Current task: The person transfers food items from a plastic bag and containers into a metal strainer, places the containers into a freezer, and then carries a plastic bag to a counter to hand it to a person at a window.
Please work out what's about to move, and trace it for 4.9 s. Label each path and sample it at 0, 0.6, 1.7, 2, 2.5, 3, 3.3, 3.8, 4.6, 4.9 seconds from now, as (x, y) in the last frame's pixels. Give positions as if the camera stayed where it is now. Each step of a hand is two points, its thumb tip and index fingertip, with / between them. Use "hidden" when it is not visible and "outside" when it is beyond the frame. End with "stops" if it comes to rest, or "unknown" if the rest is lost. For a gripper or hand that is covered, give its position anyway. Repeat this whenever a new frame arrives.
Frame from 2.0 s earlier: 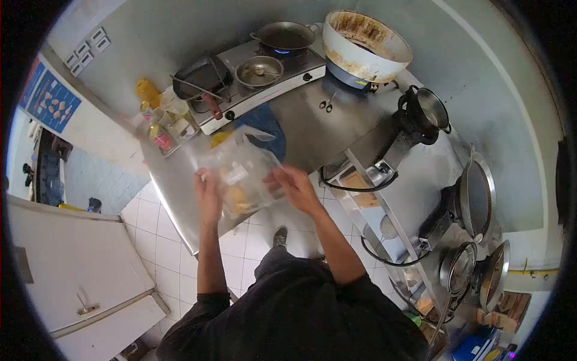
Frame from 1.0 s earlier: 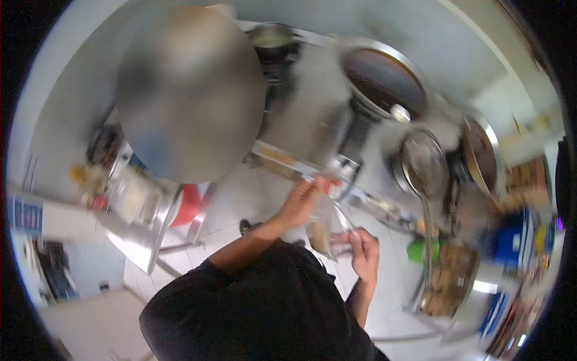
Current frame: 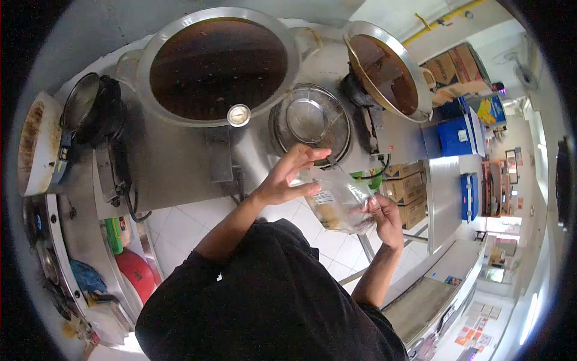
clear plastic food bag: (338, 199) (343, 164) (350, 129) (354, 118) (356, 131) (356, 130) (361, 127) (359, 150) hidden hidden
yellow food nuggets: (327, 215) (339, 193) (336, 140) (312, 125) (312, 130) stops
left hand: (319, 192)/(318, 152) (320, 170)/(324, 164) (331, 147)/(350, 152) (342, 145)/(356, 147) (344, 163)/(351, 163) (345, 163)/(352, 164) (346, 159)/(352, 158) (342, 165)/(331, 152) (381, 337)/(393, 324) (406, 344)/(418, 332)
right hand: (370, 200)/(364, 211) (367, 138)/(361, 141) (371, 122)/(370, 124) (373, 107)/(376, 109) (377, 123)/(373, 125) (377, 120)/(377, 125) (386, 119)/(385, 123) (374, 164)/(372, 157) (327, 231)/(326, 222) (337, 265)/(336, 257)

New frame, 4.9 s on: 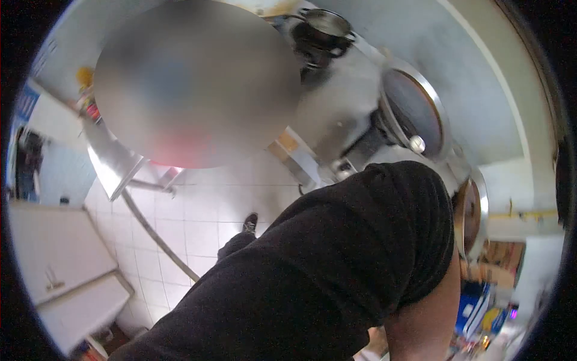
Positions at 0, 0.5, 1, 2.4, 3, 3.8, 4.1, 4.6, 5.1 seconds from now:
clear container with white label: hidden hidden hidden (120, 117) (115, 107) (115, 101) (142, 132) (238, 271) (331, 293)
left hand: (430, 348)/(443, 339) outside (405, 354)/(412, 349) (195, 296)/(198, 298) (116, 193)/(121, 195) (108, 127)/(117, 114) (127, 154)/(139, 135) (217, 244)/(229, 240) (326, 259)/(326, 261)
right hand: (390, 276)/(389, 272) (339, 340)/(339, 337) (374, 325)/(373, 324) (226, 208)/(228, 206) (136, 103)/(148, 102) (148, 113)/(150, 118) (170, 158)/(174, 162) (234, 291)/(237, 294) (292, 320)/(294, 317)

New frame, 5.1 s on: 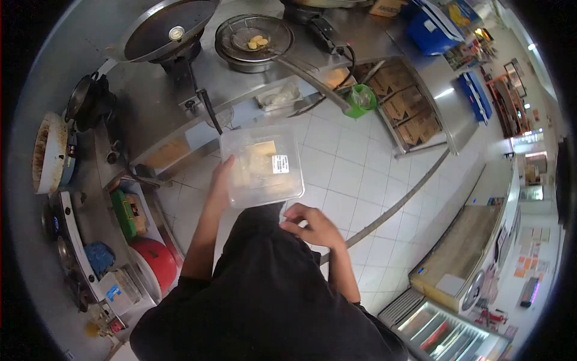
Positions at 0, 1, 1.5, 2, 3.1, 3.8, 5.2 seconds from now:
clear container with white label: (261, 165) (258, 78) (223, 71) (221, 68) (200, 117) (157, 302) (150, 325)
pale tofu slice: hidden (255, 81) (251, 28) (251, 28) (251, 28) hidden hidden
left hand: (232, 158)/(243, 157) (229, 80)/(236, 85) (199, 74)/(209, 78) (202, 65)/(211, 71) (182, 137)/(192, 133) (171, 309)/(171, 307) (115, 310)/(113, 313)
right hand: (286, 221)/(288, 216) (269, 59)/(269, 58) (239, 40)/(235, 38) (239, 74)/(236, 73) (236, 45)/(240, 44) (141, 238)/(143, 237) (102, 288)/(96, 286)

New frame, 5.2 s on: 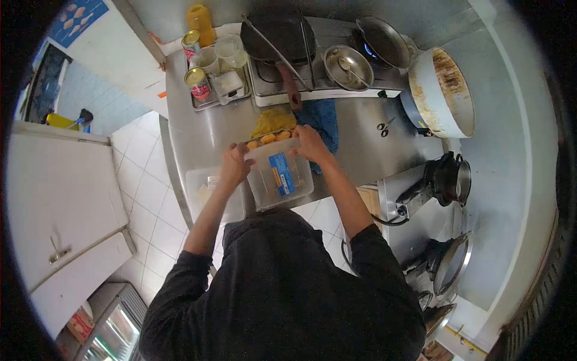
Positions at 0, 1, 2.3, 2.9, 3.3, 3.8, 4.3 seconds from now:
clear lid with blue label: (279, 173) (278, 174) (274, 181) (321, 200) (343, 150) (324, 137) (325, 138)
clear plastic tub: (280, 179) (278, 178) (274, 184) (274, 169) (273, 173) (259, 153) (330, 221)
left hand: (253, 161)/(247, 150) (252, 167)/(243, 156) (285, 151)/(280, 149) (270, 146)/(269, 135) (253, 149)/(253, 147) (216, 147)/(223, 139) (309, 225)/(308, 205)
right hand: (293, 152)/(297, 137) (293, 151)/(296, 139) (295, 167)/(303, 173) (349, 205)/(349, 203) (361, 167)/(359, 166) (336, 159)/(335, 166) (343, 251)/(336, 231)

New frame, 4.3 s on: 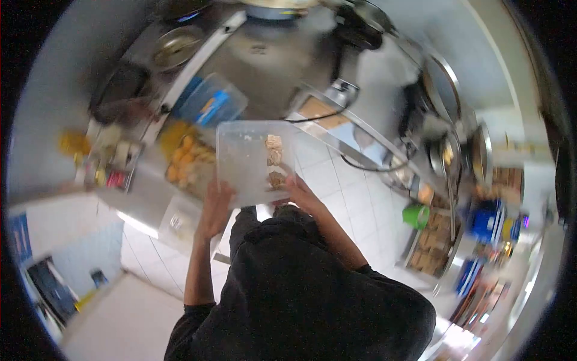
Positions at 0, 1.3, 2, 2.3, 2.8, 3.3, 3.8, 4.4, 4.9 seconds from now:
clear plastic tub: (256, 162) (466, 162) (461, 169) (414, 189) (342, 214) (331, 213) (275, 192) (214, 203) (221, 189)
left hand: (228, 187)/(222, 171) (481, 168)/(477, 155) (461, 179)/(460, 163) (409, 210)/(399, 201) (340, 244)/(333, 237) (329, 244)/(319, 235) (276, 230)/(268, 222) (217, 247)/(203, 236) (200, 246)/(184, 210)
right hand: (291, 175)/(279, 163) (456, 174)/(455, 165) (462, 182)/(452, 174) (429, 193)/(417, 188) (371, 204)/(358, 196) (366, 184)/(346, 184) (305, 156)/(291, 157) (253, 164)/(237, 163) (290, 177)/(272, 163)

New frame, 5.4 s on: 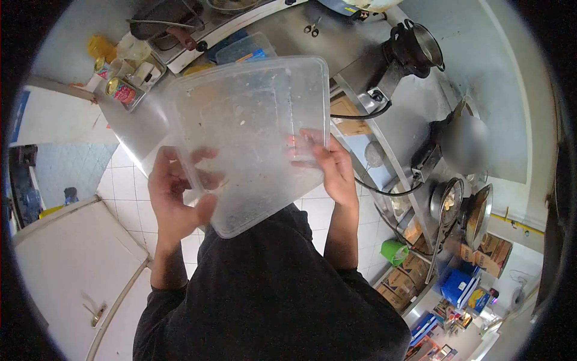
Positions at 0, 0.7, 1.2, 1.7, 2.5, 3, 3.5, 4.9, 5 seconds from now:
clear lid with blue label: (246, 51) (246, 51) (246, 51) (246, 51) (246, 51) (262, 59) (359, 61) (303, 48) (303, 48)
clear plastic tub: (252, 140) (267, 144) (168, 168) (158, 171) (124, 134) (186, 97) (300, 55) stops
metal tray of food: (203, 107) (203, 107) (203, 107) (210, 118) (211, 117) (206, 102) (206, 102) (211, 114) (224, 114)
left hand: (218, 193)/(191, 153) (250, 194)/(218, 169) (159, 194)/(160, 184) (154, 196)/(152, 191) (117, 155)/(123, 155) (174, 122)/(176, 116) (282, 72)/(274, 66) (201, 151)/(194, 151) (204, 142)/(188, 139)
right hand: (316, 146)/(303, 133) (304, 129)/(308, 129) (305, 128)/(305, 122) (244, 124)/(253, 114) (251, 123)/(257, 119) (274, 67)/(274, 69) (370, 86)/(368, 86) (248, 113)/(253, 115) (262, 119)/(265, 122)

